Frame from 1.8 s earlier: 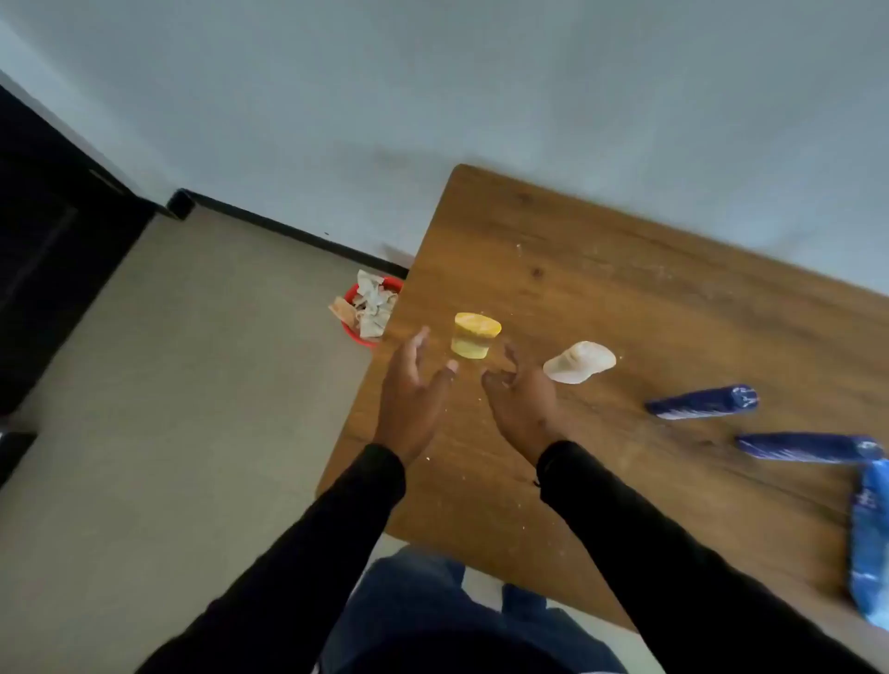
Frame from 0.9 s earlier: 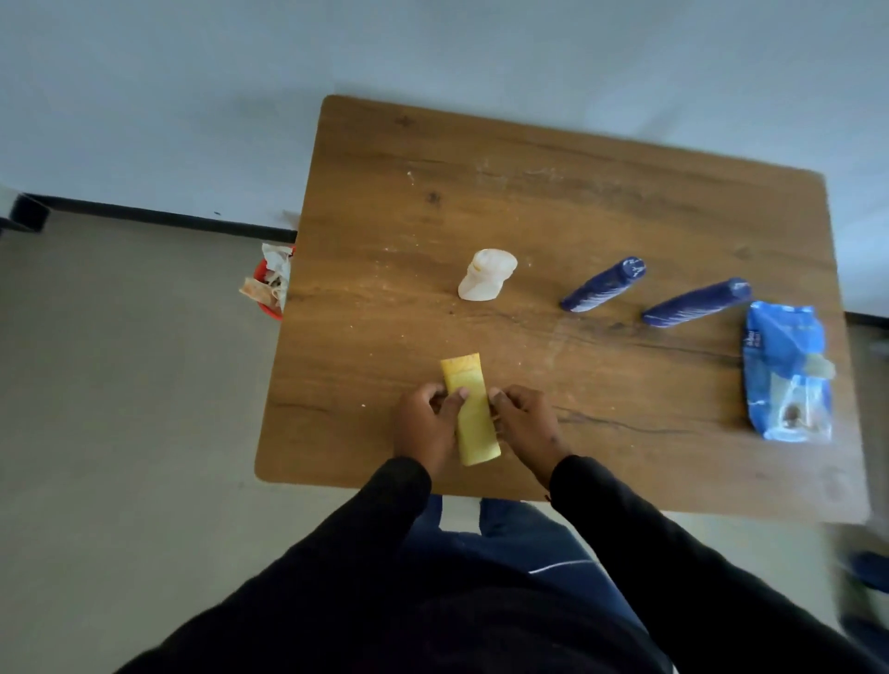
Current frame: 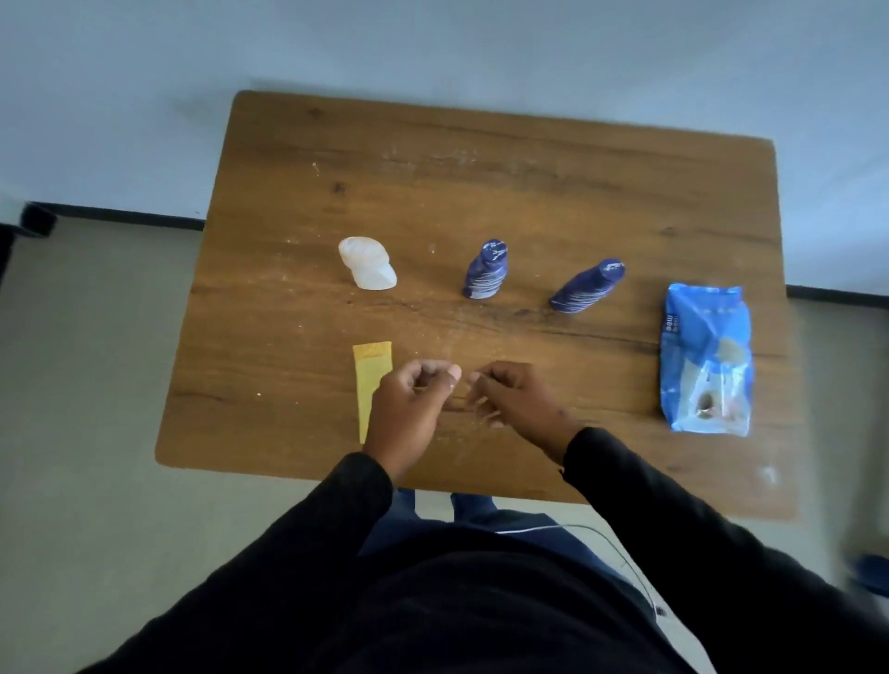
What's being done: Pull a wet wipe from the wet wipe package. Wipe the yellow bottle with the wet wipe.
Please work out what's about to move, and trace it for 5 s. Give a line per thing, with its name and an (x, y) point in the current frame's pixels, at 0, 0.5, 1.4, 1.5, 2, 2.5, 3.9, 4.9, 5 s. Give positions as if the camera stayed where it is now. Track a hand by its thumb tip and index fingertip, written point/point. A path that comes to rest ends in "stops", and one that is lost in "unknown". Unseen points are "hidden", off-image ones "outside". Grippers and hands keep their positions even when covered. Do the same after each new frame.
white wet wipe: (732, 352) (732, 352) (656, 346) (601, 353) (378, 421) (351, 418) (315, 434) (363, 416) (382, 406)
left hand: (455, 368)/(456, 373) (716, 364)/(705, 369) (637, 353)/(665, 323) (588, 355)/(596, 328) (339, 405)/(355, 398) (320, 387)/(332, 406) (268, 380)/(298, 398) (308, 380)/(319, 404) (325, 393)/(330, 416)
right hand: (472, 374)/(472, 394) (705, 361)/(743, 343) (676, 341)/(666, 338) (603, 346)/(596, 336) (384, 408)/(380, 395) (333, 384)/(365, 400) (310, 440)/(311, 424) (372, 399)/(373, 426) (398, 379)/(383, 398)

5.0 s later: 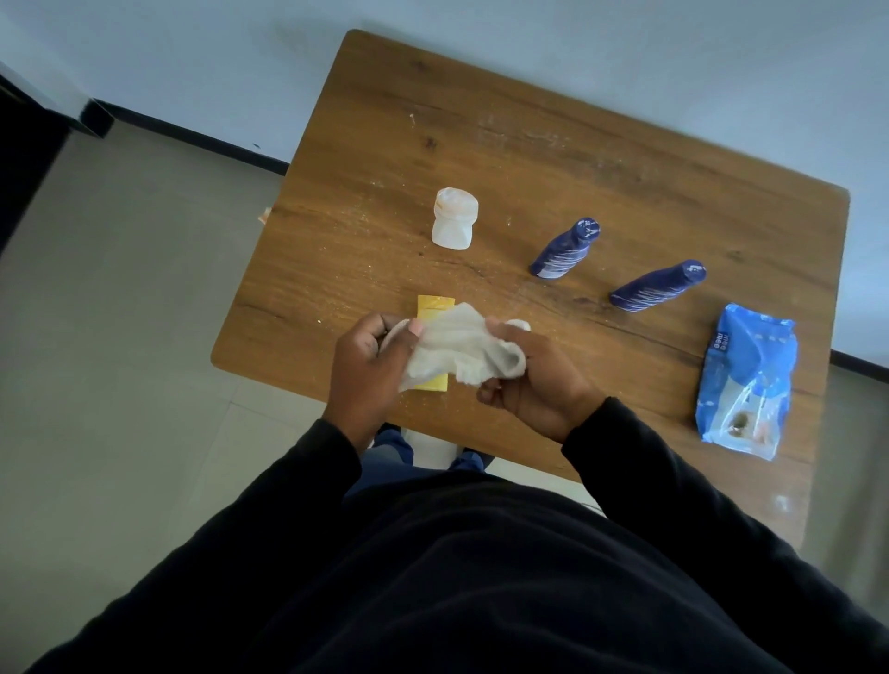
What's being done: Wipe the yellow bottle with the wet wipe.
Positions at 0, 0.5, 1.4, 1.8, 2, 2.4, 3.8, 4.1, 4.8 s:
yellow lotion bottle: (432, 342) (432, 342) (418, 310) (327, 209) (324, 202) (311, 211) (293, 269) (293, 270) (252, 263)
white wet wipe: (458, 347) (488, 338) (456, 314) (428, 155) (384, 129) (381, 140) (328, 217) (332, 226) (357, 186)
left hand: (414, 322)/(415, 344) (476, 363)/(456, 324) (419, 290)/(422, 300) (320, 179)/(353, 147) (327, 168)/(364, 127) (287, 126)/(388, 159) (214, 114)/(391, 201) (194, 111)/(395, 191) (131, 110)/(360, 154)
right hand: (484, 324)/(461, 340) (487, 310)/(470, 329) (456, 299)/(443, 300) (438, 186)/(447, 221) (426, 165)/(399, 177) (432, 180)/(399, 159) (375, 262)/(340, 217) (385, 244)/(347, 236) (411, 215)/(370, 211)

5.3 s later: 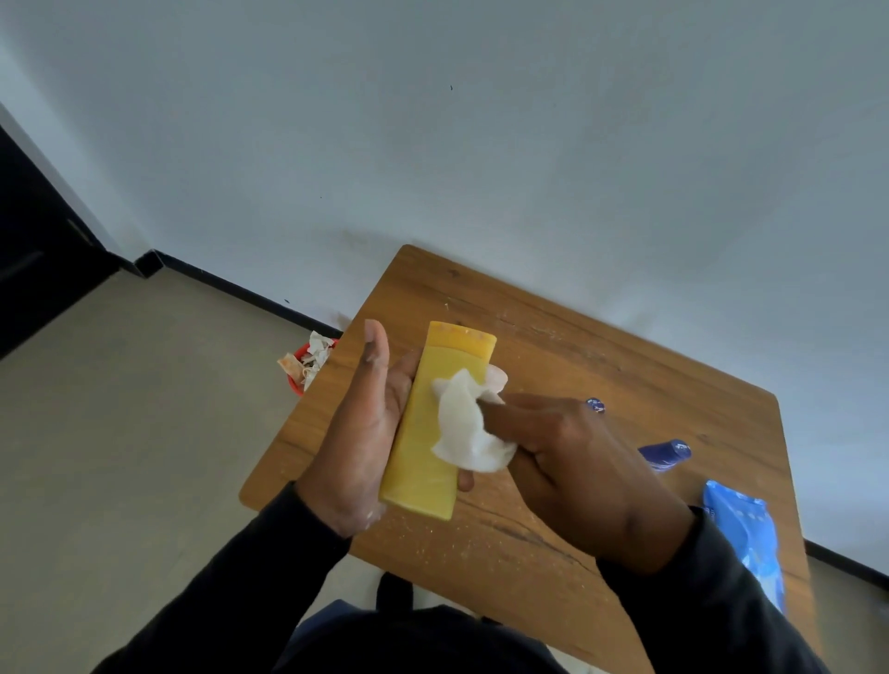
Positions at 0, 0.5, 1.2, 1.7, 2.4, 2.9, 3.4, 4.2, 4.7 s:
yellow lotion bottle: (435, 420) (440, 407) (465, 423) (461, 413) (457, 394) (457, 387) (461, 388) (482, 413) (461, 399)
white wet wipe: (468, 420) (490, 377) (466, 395) (511, 362) (496, 400) (508, 359) (479, 408) (491, 346) (511, 359)
left hand: (377, 325)/(488, 356) (386, 316)/(491, 346) (417, 325)/(505, 373) (408, 314)/(512, 343) (391, 297)/(508, 331) (389, 294)/(500, 327) (395, 303)/(501, 326) (435, 332)/(530, 360) (403, 303)/(518, 342)
right hand: (502, 430)/(463, 444) (522, 400)/(491, 388) (500, 412)/(468, 395) (538, 384)/(507, 373) (526, 401)/(486, 421) (535, 373)/(502, 377) (501, 410)/(472, 405) (516, 373)/(492, 354) (534, 378)/(515, 389)

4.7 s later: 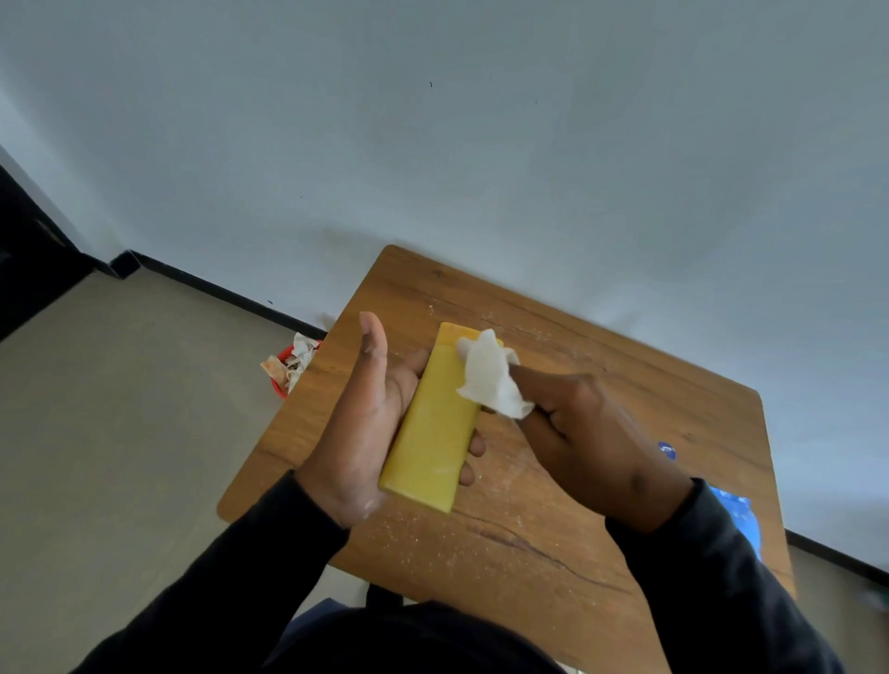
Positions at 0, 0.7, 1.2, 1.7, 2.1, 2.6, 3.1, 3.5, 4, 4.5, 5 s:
yellow lotion bottle: (439, 417) (437, 400) (449, 422) (430, 411) (429, 394) (438, 373) (440, 370) (446, 371) (446, 368) (445, 371) (449, 359)
white wet wipe: (490, 374) (486, 375) (453, 393) (485, 377) (466, 427) (489, 385) (472, 440) (467, 401) (471, 437) (516, 411) (489, 424)
left hand: (376, 317)/(498, 355) (365, 307)/(489, 338) (388, 324)/(490, 362) (361, 310)/(490, 344) (348, 310)/(462, 326) (403, 319)/(460, 324) (407, 317)/(467, 324) (418, 317)/(474, 326) (413, 314)/(477, 325) (413, 315)/(475, 323) (413, 308)/(476, 316)
right hand: (515, 394)/(495, 405) (513, 397)/(490, 407) (484, 413)/(451, 399) (518, 395)/(483, 388) (497, 432)/(462, 429) (521, 403)/(479, 404) (504, 443)/(447, 435) (498, 410)/(457, 408) (510, 445)/(457, 451) (553, 421)/(498, 422) (531, 442)/(479, 438)

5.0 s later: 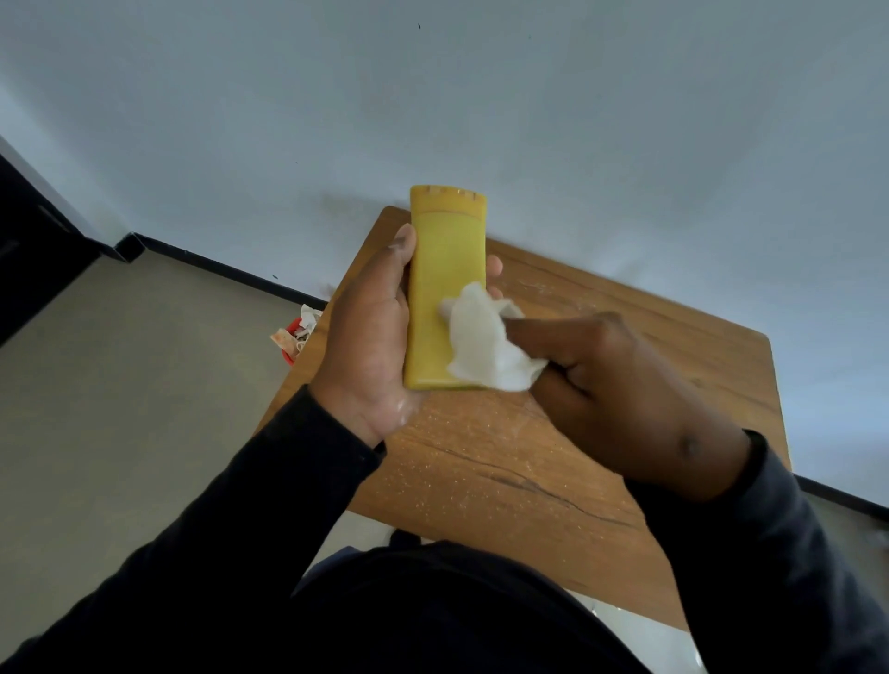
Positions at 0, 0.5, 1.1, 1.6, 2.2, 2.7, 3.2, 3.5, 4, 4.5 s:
yellow lotion bottle: (446, 286) (451, 269) (458, 280) (450, 286) (428, 263) (410, 264) (440, 304) (454, 319) (457, 322) (490, 355)
white wet wipe: (486, 339) (479, 365) (475, 375) (491, 347) (464, 357) (471, 342) (468, 346) (466, 346) (469, 364) (518, 282)
left hand: (407, 234)/(471, 242) (411, 210)/(468, 226) (425, 223)/(485, 244) (422, 231)/(484, 246) (390, 213)/(453, 231) (368, 216)/(427, 220) (409, 254)/(465, 265) (419, 263)/(480, 279) (419, 259)/(492, 290) (473, 279)/(529, 296)
right hand: (527, 352)/(477, 356) (515, 364)/(470, 371) (510, 375)/(461, 381) (522, 353)/(481, 361) (491, 372)/(456, 376) (497, 364)/(469, 359) (499, 363)/(468, 358) (498, 365)/(466, 363) (502, 386)/(471, 379) (564, 309)/(519, 301)

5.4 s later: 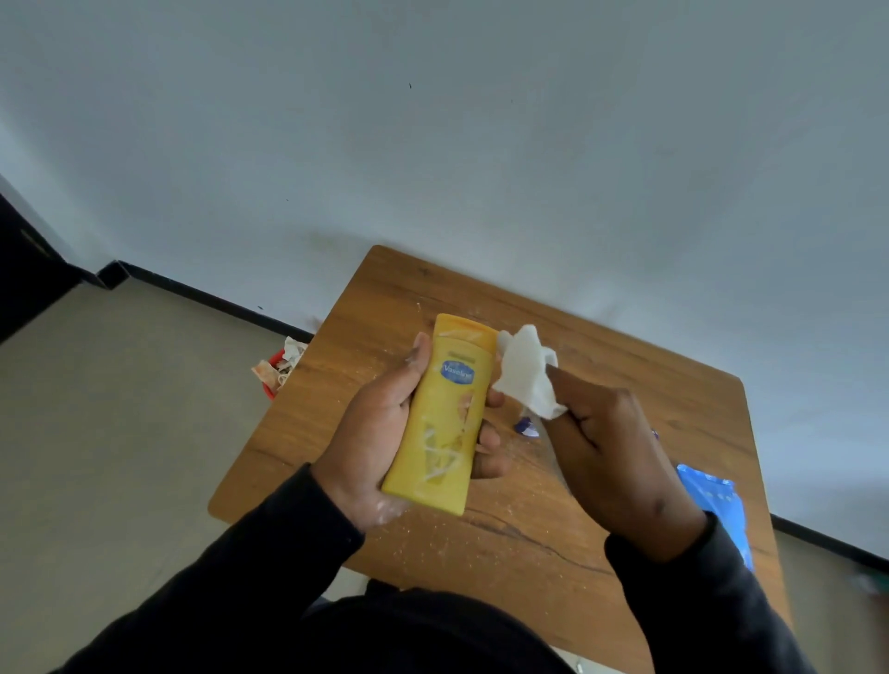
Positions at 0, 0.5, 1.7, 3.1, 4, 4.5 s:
yellow lotion bottle: (444, 414) (447, 422) (451, 423) (454, 406) (498, 360) (542, 341)
white wet wipe: (528, 371) (518, 370) (500, 367) (503, 430) (514, 377) (581, 375)
left hand: (432, 332)/(512, 373) (411, 311)/(526, 390) (416, 309)/(530, 392) (437, 314)/(521, 356) (482, 301)/(540, 321) (525, 280)/(584, 305)
right hand: (545, 398)/(530, 420) (553, 397)/(514, 392) (531, 388)/(493, 380) (535, 437)/(491, 463) (548, 389)/(517, 394) (621, 376)/(574, 388)

